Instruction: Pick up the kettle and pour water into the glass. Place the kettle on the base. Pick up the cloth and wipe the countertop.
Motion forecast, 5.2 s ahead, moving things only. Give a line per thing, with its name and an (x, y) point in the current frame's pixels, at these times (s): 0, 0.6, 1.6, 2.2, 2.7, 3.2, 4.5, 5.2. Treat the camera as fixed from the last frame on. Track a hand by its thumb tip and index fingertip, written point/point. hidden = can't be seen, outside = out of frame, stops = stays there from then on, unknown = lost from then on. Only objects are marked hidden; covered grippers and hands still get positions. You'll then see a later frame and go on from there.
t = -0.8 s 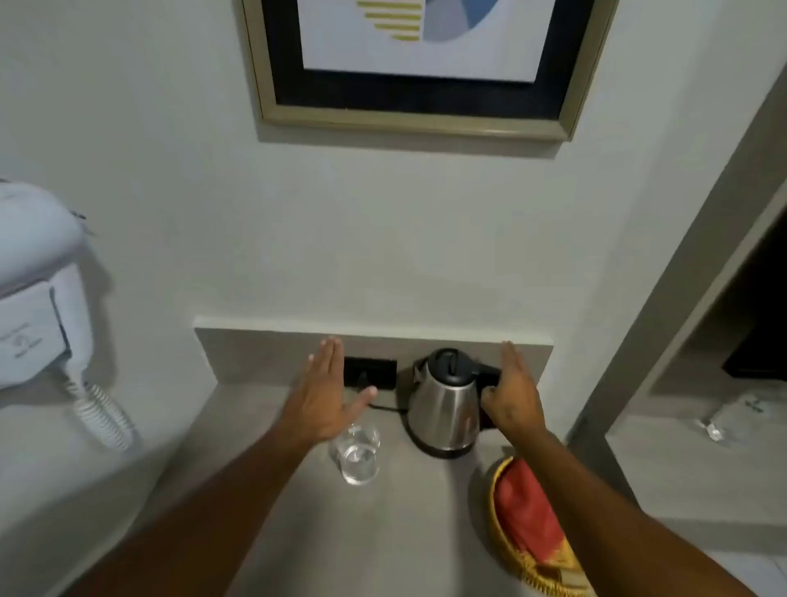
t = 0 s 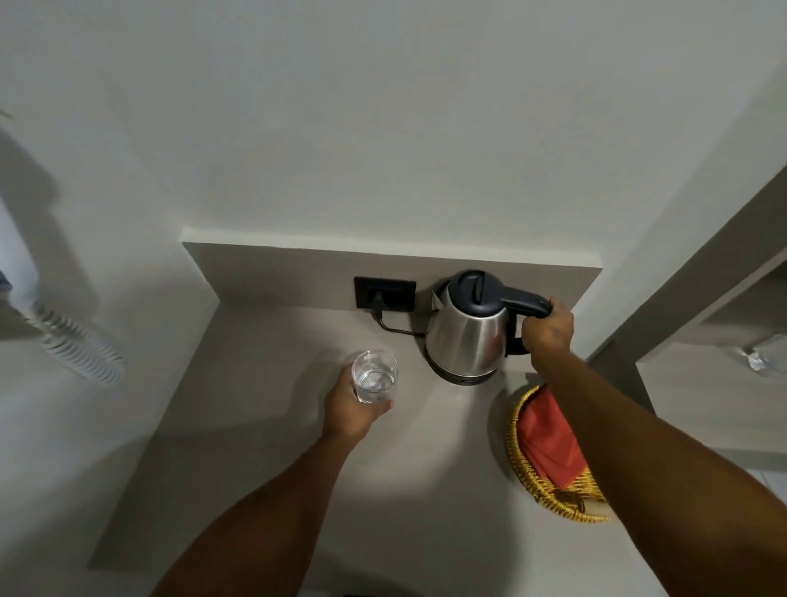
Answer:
stainless steel kettle with black handle: (470, 327) (438, 324) (437, 312) (439, 313) (448, 327) (459, 325) (473, 322) (473, 322)
red cloth: (548, 438) (548, 438) (548, 438) (548, 438) (548, 438) (548, 438) (550, 413) (418, 406)
left hand: (393, 410)/(369, 369) (392, 408)/(370, 374) (393, 408)/(365, 372) (392, 411)/(368, 376) (390, 412)/(369, 370) (392, 411)/(373, 376) (383, 415)/(346, 379) (389, 417)/(354, 368)
right hand: (531, 325)/(530, 305) (437, 281)/(431, 278) (410, 271)/(407, 270) (415, 269)/(411, 265) (487, 294)/(484, 285) (518, 320)/(510, 303) (533, 409)/(567, 393) (408, 421)/(425, 387)

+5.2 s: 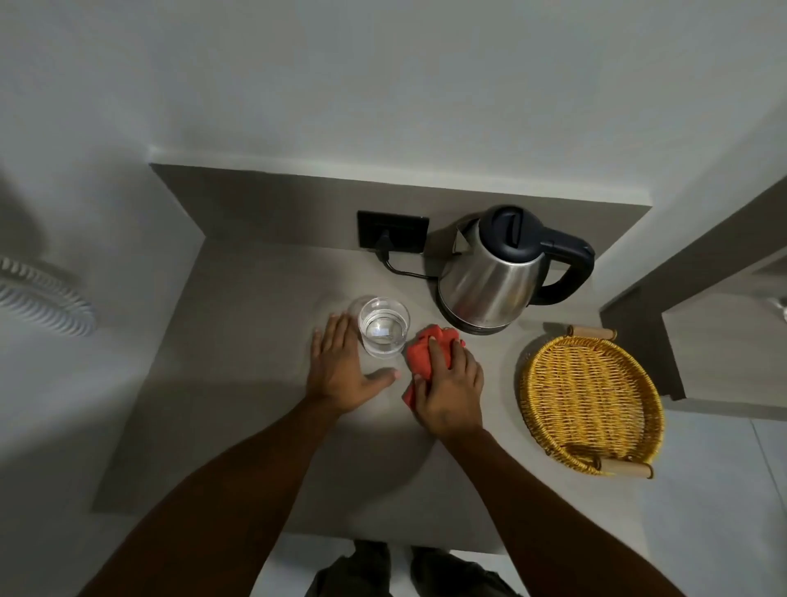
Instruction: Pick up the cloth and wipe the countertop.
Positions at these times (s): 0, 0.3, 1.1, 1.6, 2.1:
clear drinking glass: (384, 327) (389, 320) (322, 336) (365, 317) (386, 334)
red cloth: (429, 358) (423, 369) (381, 418) (447, 338) (447, 354)
left hand: (397, 368)/(358, 314) (412, 344)/(384, 302) (355, 359)/(318, 313) (394, 342)/(363, 295) (410, 363)/(387, 315)
right hand: (417, 373)/(436, 337) (409, 382)/(429, 348) (374, 446)/(379, 407) (436, 349)/(452, 325) (431, 373)/(450, 341)

